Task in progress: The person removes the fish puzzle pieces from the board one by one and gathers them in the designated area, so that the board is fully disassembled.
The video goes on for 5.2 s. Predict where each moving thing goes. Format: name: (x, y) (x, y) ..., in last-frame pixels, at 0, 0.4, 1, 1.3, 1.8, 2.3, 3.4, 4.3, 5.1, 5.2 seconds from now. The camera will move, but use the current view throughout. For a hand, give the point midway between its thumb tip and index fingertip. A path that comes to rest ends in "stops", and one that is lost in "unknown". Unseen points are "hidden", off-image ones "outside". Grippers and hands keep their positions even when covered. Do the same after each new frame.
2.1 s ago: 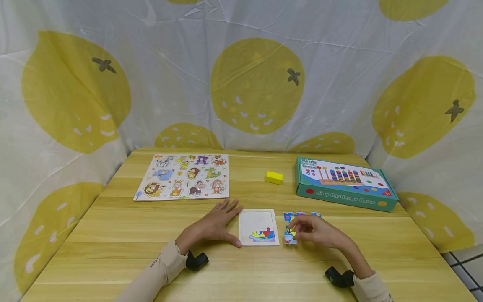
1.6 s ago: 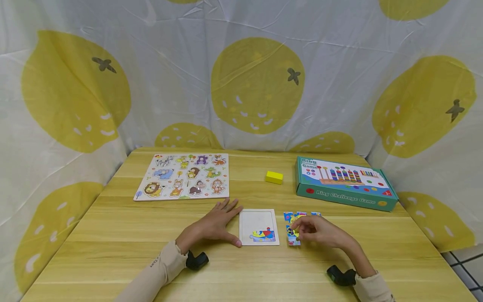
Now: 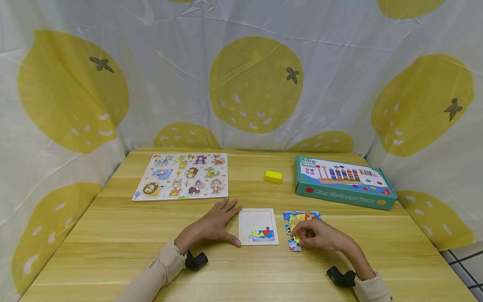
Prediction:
right hand: (291, 242) (291, 242) (291, 241) (290, 235) (285, 232) (278, 231) (263, 231) (255, 233) stops

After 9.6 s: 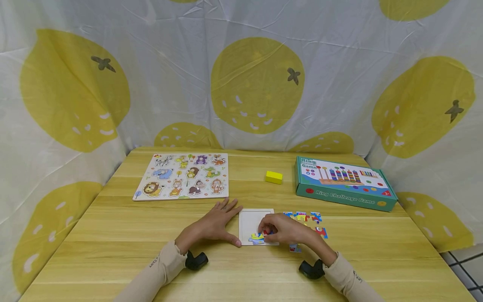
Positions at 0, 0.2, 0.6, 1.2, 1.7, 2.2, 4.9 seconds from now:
yellow and blue edge puzzle piece: (257, 238) (256, 238) (257, 236) (259, 235) (267, 236) (273, 238) (296, 246)
right hand: (257, 238) (257, 237) (257, 235) (259, 234) (266, 236) (273, 238) (296, 246)

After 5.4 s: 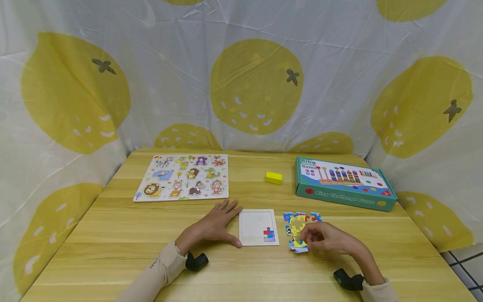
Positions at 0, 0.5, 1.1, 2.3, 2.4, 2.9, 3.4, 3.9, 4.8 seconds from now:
yellow and blue edge puzzle piece: (300, 246) (305, 246) (310, 246) stops
right hand: (300, 245) (304, 245) (310, 246) (311, 247) (311, 247) (312, 247) (308, 237) (285, 222) (268, 235)

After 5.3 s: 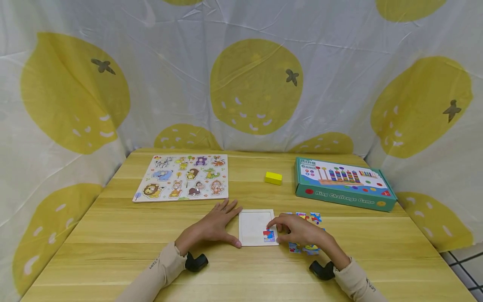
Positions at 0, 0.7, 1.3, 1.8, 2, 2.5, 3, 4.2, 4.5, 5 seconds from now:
red and blue corner puzzle piece: (269, 236) (269, 235) (269, 235) (269, 236) (269, 236) (269, 235) (270, 236) (285, 238) (291, 239) (297, 240)
right hand: (267, 236) (267, 235) (267, 236) (267, 234) (267, 233) (267, 232) (267, 232) (282, 233) (288, 233) (293, 235)

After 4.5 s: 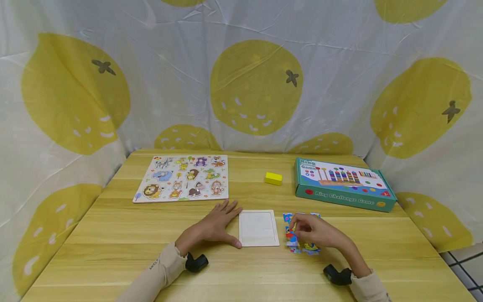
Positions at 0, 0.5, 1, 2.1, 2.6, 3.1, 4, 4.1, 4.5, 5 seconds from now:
red and blue corner puzzle piece: (291, 239) (297, 241) (301, 241) (309, 243) (313, 244) (317, 244) (320, 246) (321, 246) (324, 246) (325, 247)
right hand: (288, 234) (294, 235) (298, 236) (306, 240) (310, 240) (314, 241) (317, 241) (318, 241) stops

